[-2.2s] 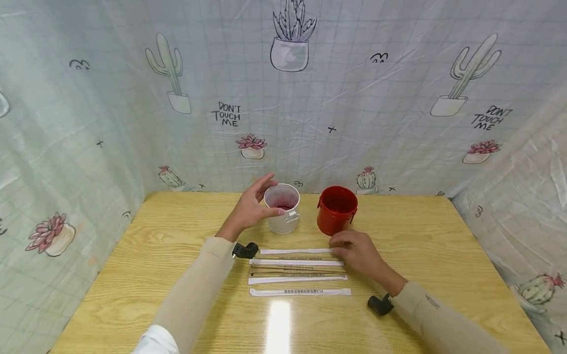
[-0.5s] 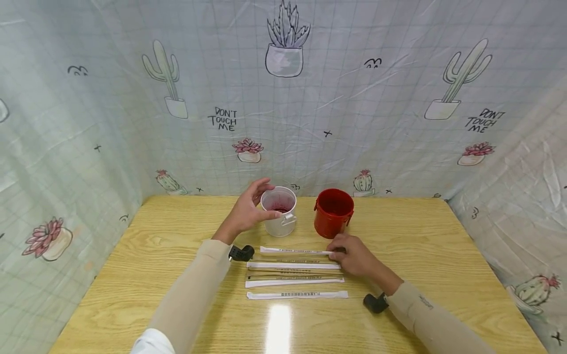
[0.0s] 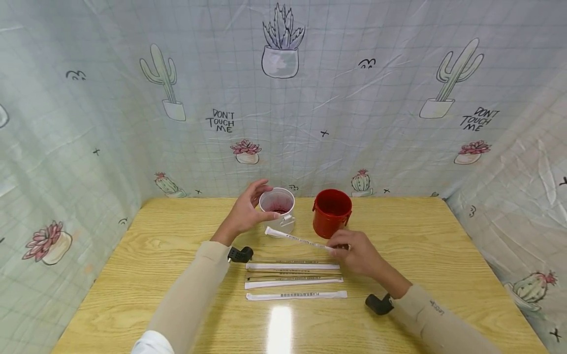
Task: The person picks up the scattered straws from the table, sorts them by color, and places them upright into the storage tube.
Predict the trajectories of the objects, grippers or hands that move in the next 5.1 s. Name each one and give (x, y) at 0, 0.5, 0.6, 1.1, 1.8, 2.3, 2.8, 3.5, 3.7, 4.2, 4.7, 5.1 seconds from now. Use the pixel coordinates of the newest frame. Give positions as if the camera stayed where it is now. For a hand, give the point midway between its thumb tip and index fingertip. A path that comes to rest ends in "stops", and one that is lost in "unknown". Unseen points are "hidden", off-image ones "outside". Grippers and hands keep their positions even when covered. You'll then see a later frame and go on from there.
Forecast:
white paper-wrapped straw: (302, 241) (304, 220) (302, 217) (293, 190) (281, 169) (272, 163) (268, 168) (290, 189) stops
right hand: (327, 252) (315, 244) (312, 241) (295, 221) (282, 198) (273, 195) (269, 194) (273, 202) (276, 208) (286, 226) (300, 244) (310, 254)

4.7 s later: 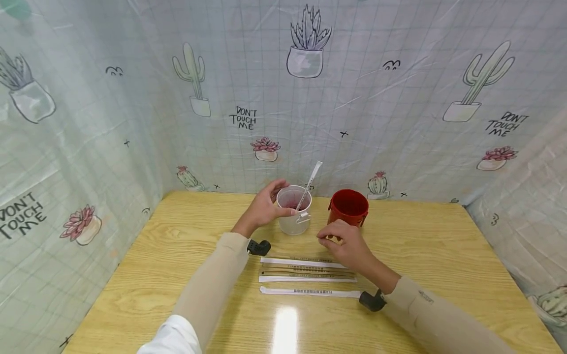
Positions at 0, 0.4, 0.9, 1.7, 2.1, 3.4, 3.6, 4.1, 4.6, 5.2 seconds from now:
white paper-wrapped straw: (307, 263) (307, 263) (307, 263) (308, 263) (307, 262) (316, 246) (312, 235) (306, 209) (307, 185) (309, 163)
right hand: (316, 241) (325, 252) (332, 259) (337, 265) (337, 268) (346, 255) (341, 247) (322, 234) (307, 219) (303, 199)

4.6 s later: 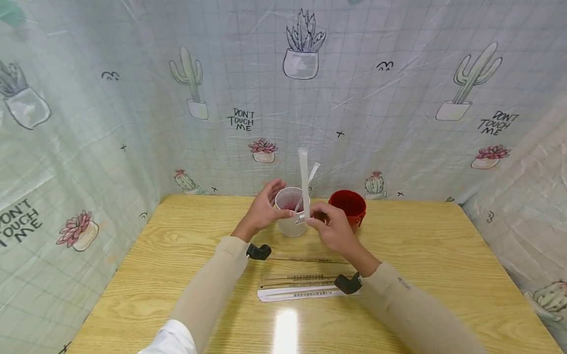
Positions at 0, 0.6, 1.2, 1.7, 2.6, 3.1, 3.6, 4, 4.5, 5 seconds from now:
white paper-wrapped straw: (305, 185) (306, 163) (314, 165) (311, 180) (306, 182) stops
white paper-wrapped straw: (307, 289) (307, 289) (307, 289) (307, 289) (307, 289) (307, 289) (307, 284) (307, 285) (308, 287) (309, 256)
white paper-wrapped straw: (309, 295) (309, 295) (309, 295) (309, 295) (309, 295) (309, 295) (309, 295) (309, 295) (315, 322) (317, 319)
right hand: (306, 219) (301, 200) (302, 195) (304, 194) (318, 246) (329, 280) (329, 289) (333, 289) (337, 285) (327, 266)

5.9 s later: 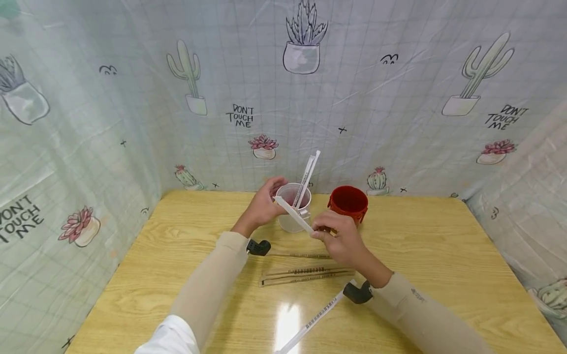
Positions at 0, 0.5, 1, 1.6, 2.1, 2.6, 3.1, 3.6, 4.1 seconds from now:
white paper-wrapped straw: (296, 216) (297, 169) (310, 158) (306, 166) (313, 169) (306, 178) stops
right hand: (309, 234) (301, 199) (303, 188) (304, 190) (308, 188) (309, 202) (312, 233) (323, 267) (331, 294)

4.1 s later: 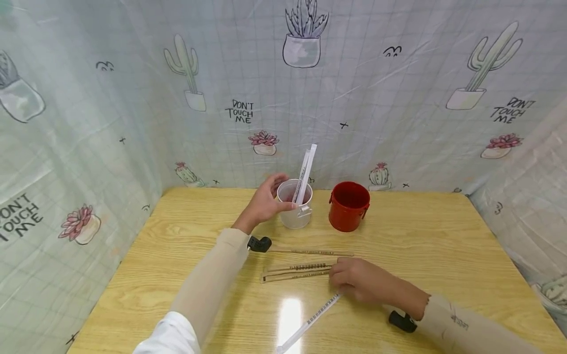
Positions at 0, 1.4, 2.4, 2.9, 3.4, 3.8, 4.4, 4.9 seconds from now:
white paper-wrapped straw: (318, 315) (300, 285) (325, 155) (307, 169) (307, 178) (309, 173) stops
left hand: (289, 190) (289, 190) (290, 191) (289, 190) (289, 190) (291, 191) (296, 181) (319, 182)
right hand: (333, 291) (328, 284) (313, 187) (307, 184) (309, 186) (311, 207) (324, 240) (330, 253)

